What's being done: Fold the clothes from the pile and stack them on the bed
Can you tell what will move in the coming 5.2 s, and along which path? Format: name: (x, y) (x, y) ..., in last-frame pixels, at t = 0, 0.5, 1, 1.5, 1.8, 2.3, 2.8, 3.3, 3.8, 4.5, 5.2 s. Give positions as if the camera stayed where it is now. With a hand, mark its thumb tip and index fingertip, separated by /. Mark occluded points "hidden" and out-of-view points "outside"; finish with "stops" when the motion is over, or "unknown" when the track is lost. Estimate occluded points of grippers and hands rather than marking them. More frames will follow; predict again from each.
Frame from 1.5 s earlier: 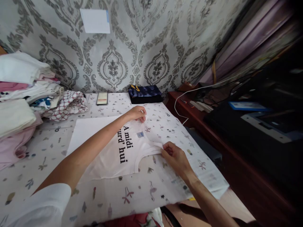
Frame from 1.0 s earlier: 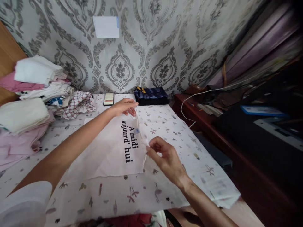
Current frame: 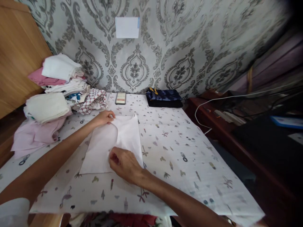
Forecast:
left hand: (113, 120)/(114, 118) (140, 130)/(142, 122) (137, 118)/(137, 111) (112, 113)/(111, 114) (114, 119)/(110, 116) (116, 122)/(112, 121) (112, 118)/(111, 115) (101, 121)/(101, 118) (120, 114)/(122, 113) (128, 118)/(130, 114) (116, 156)/(124, 145)
right hand: (112, 160)/(110, 159) (110, 164)/(110, 147) (107, 177)/(105, 155) (140, 122)/(139, 120) (134, 118)/(136, 117) (113, 147)/(116, 140) (111, 149)/(108, 150) (95, 155)/(91, 156) (109, 157)/(104, 150) (106, 169)/(103, 155) (117, 196)/(108, 181)

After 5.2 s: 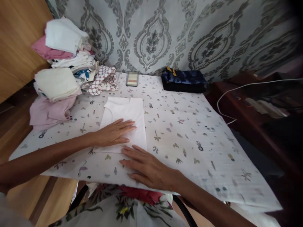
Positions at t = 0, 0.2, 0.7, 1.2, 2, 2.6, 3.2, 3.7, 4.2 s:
white tank top with black lettering: (122, 121) (122, 126) (124, 126) (125, 111) (127, 111) (122, 109) (125, 108) (143, 99) (156, 120)
left hand: (128, 138)/(136, 128) (114, 136)/(116, 134) (97, 143)/(105, 146) (109, 100)/(109, 99) (124, 104)/(125, 98) (114, 103)/(114, 96) (111, 101)/(109, 98) (124, 96)/(123, 103) (155, 111)/(154, 101)
right hand: (130, 175)/(121, 161) (144, 163)/(137, 155) (148, 155)/(143, 160) (147, 100)/(149, 103) (126, 103)/(124, 98) (127, 102)/(125, 99) (129, 103)/(131, 97) (147, 87)/(148, 86) (168, 117)/(162, 114)

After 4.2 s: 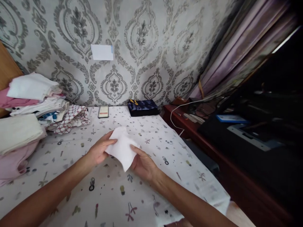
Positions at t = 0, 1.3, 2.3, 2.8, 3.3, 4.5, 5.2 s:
white tank top with black lettering: (122, 148) (150, 123) (153, 121) (154, 120) (152, 121) stops
cream lace-trimmed dress: (19, 131) (19, 131) (19, 131) (19, 131) (19, 131) (19, 131) (12, 123)
left hand: (119, 140)/(120, 130) (141, 118)/(140, 118) (145, 120)/(140, 115) (146, 123)/(143, 114) (147, 124)/(148, 121) (93, 123)/(98, 120) outside
right hand: (129, 144)/(127, 141) (157, 115)/(159, 118) (161, 123)/(165, 123) (164, 120)/(164, 118) (158, 116)/(156, 114) (149, 122)/(147, 119) (116, 146)/(113, 142)

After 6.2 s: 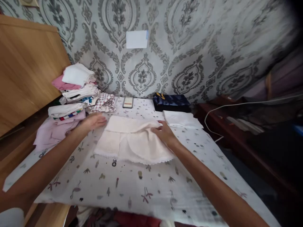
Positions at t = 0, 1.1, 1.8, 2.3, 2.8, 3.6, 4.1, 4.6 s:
cream lace-trimmed dress: (133, 139) hidden (135, 145) (130, 149) (132, 148) (130, 142) (131, 141) (140, 144)

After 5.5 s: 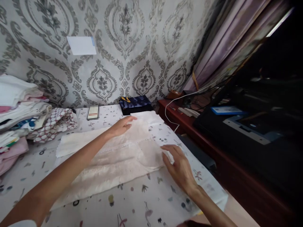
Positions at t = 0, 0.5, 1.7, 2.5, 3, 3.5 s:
cream lace-trimmed dress: (116, 158) (111, 157) (111, 157) (113, 158) (109, 156) (109, 155)
left hand: (130, 127)/(137, 122) (92, 143)/(96, 136) (61, 132)/(67, 132) (78, 125)/(81, 124) (77, 129)/(77, 124) (87, 132)/(86, 133)
right hand: (163, 153)/(159, 148) (117, 139)/(115, 140) (109, 129)/(108, 125) (77, 135)/(76, 131) (122, 124)/(121, 119) (144, 125)/(146, 124)

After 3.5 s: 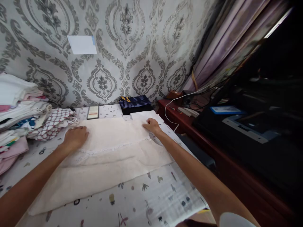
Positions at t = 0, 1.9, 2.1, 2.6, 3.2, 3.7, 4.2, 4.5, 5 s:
white tank top with black lettering: (146, 117) (150, 111) (146, 100) (131, 102) stops
cream lace-trimmed dress: (109, 154) (117, 153) (117, 153) (117, 153) (118, 157) (110, 156) (114, 153) (112, 155) (112, 156)
left hand: (87, 132)/(85, 132) (142, 110)/(141, 107) (136, 97)/(136, 91) (126, 100)/(124, 100) (103, 125)/(105, 121) (61, 159)/(59, 151) (60, 176)/(69, 170) (61, 185)/(70, 177) unknown
right hand: (143, 125)/(145, 124) (156, 109)/(158, 109) (155, 97)/(157, 96) (134, 97)/(133, 95) (129, 104)/(128, 101) (142, 123)/(146, 124) (146, 119)/(151, 119) (153, 126)/(156, 125) (166, 151)/(173, 154)

